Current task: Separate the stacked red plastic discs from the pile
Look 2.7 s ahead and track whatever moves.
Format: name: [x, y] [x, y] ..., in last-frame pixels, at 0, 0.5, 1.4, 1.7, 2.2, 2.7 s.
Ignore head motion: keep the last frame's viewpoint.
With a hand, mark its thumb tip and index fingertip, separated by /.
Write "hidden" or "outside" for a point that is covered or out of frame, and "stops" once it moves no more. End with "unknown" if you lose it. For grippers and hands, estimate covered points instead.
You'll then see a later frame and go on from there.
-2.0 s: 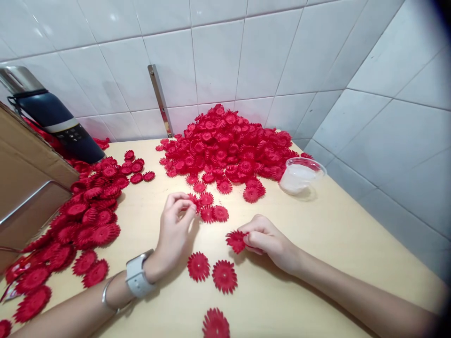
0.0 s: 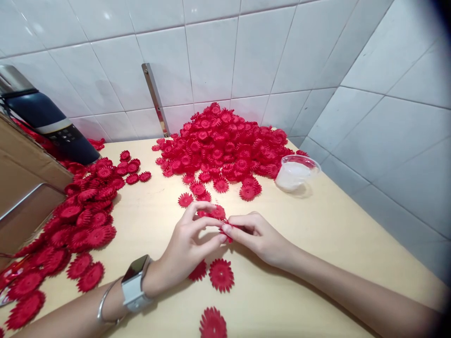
left hand: [223, 235]/[227, 231] [217, 225]/[221, 231] [223, 233]/[227, 233] [219, 229]/[227, 242] [210, 218]/[215, 231] [222, 237]/[223, 232]
right hand: [222, 228]/[239, 247] [223, 231]/[235, 243] [226, 224]/[238, 247] [223, 233]/[234, 254] [223, 228]/[238, 255] [225, 229]/[247, 250]

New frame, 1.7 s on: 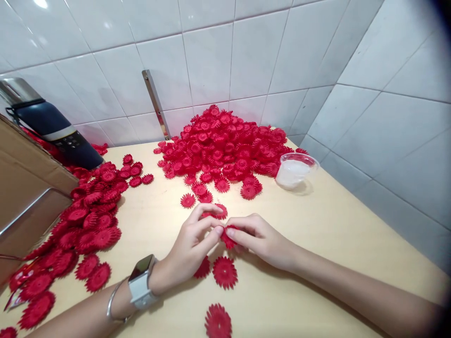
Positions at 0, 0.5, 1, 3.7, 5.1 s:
red spiky plastic disc: [228, 237] [226, 230] [231, 230] [243, 207] [243, 207]
left hand: [221, 227]/[229, 240] [212, 216]/[217, 229] [224, 235]/[225, 229] [194, 204]/[199, 201] [195, 204]/[200, 201]
right hand: [224, 231]/[236, 251] [225, 226]/[240, 252] [226, 226]/[248, 247] unknown

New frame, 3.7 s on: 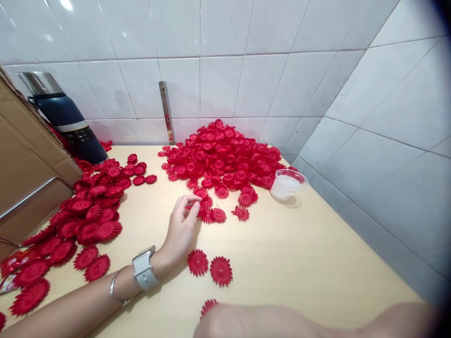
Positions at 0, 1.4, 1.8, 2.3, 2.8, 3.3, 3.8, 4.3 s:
red spiky plastic disc: [198, 262] [198, 262] [201, 257] [222, 220] [224, 225] [226, 222] [226, 230] [224, 227]
left hand: [199, 204]/[203, 203] [199, 205]/[204, 203] [200, 204]/[205, 203] [220, 224]/[221, 232] [221, 222]/[224, 231] [221, 221]/[222, 218] [226, 230]/[230, 230] [222, 223]/[223, 232]

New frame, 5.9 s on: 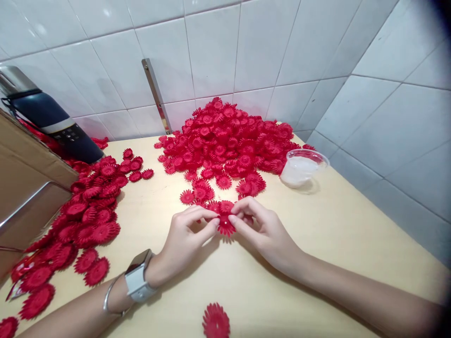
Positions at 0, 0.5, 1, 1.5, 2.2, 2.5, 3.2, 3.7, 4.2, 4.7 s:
left hand: [219, 222]/[221, 225] [218, 219]/[218, 212] [217, 221]/[219, 224] [218, 220]/[219, 218] [226, 231]/[230, 227] [223, 229]/[230, 231] [224, 224]/[226, 229] [225, 227]/[227, 234] [215, 218]/[217, 224] [202, 207]/[203, 214]
right hand: [231, 217]/[232, 216] [230, 219]/[241, 236] [230, 221]/[238, 238] [229, 220]/[245, 236] [229, 219]/[244, 239] [228, 219]/[247, 241] [228, 227]/[243, 242] [223, 233]/[235, 238] [228, 226]/[236, 236] [242, 223]/[255, 231]

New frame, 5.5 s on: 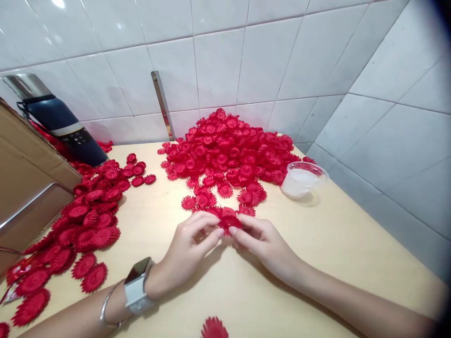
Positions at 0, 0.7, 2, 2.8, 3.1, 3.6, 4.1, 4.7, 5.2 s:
red spiky plastic disc: [229, 224] [240, 211] hidden hidden hidden hidden hidden hidden hidden
red spiky plastic disc: [214, 330] [214, 330] [214, 330] [214, 330] [214, 330] [214, 330] [214, 330] [214, 330] [227, 240]
left hand: [222, 230]/[227, 230] [225, 243]/[231, 212] [228, 244]/[232, 246] [226, 243]/[232, 239] [225, 243]/[231, 247] [208, 217]/[212, 224] [205, 211]/[211, 219] [200, 207]/[205, 215] [202, 209]/[205, 206]
right hand: [230, 228]/[234, 238] [241, 213]/[249, 230] [227, 246]/[237, 264] [229, 240]/[238, 258] [229, 243]/[243, 265] [240, 240]/[255, 259] [239, 213]/[236, 230] [225, 296]/[220, 270] [224, 244]/[225, 261]

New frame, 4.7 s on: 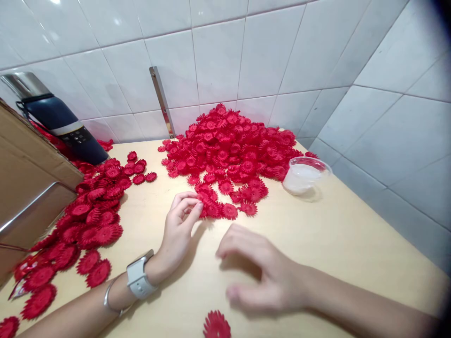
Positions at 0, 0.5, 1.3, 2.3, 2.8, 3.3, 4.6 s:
red spiky plastic disc: [216, 326] [228, 236] [233, 235] [229, 239] [232, 234] [237, 215] [228, 227]
left hand: [201, 204]/[206, 212] [202, 205]/[206, 203] [228, 242]/[234, 242] [226, 239]/[231, 246] [210, 217]/[213, 224] [214, 218]/[220, 224] [210, 214]/[216, 214]
right hand: [226, 291]/[221, 265] [225, 240]/[227, 257] [229, 234]/[241, 256] [226, 241]/[238, 266] [233, 231]/[234, 250] [238, 214]/[246, 239] [230, 237]/[225, 239]

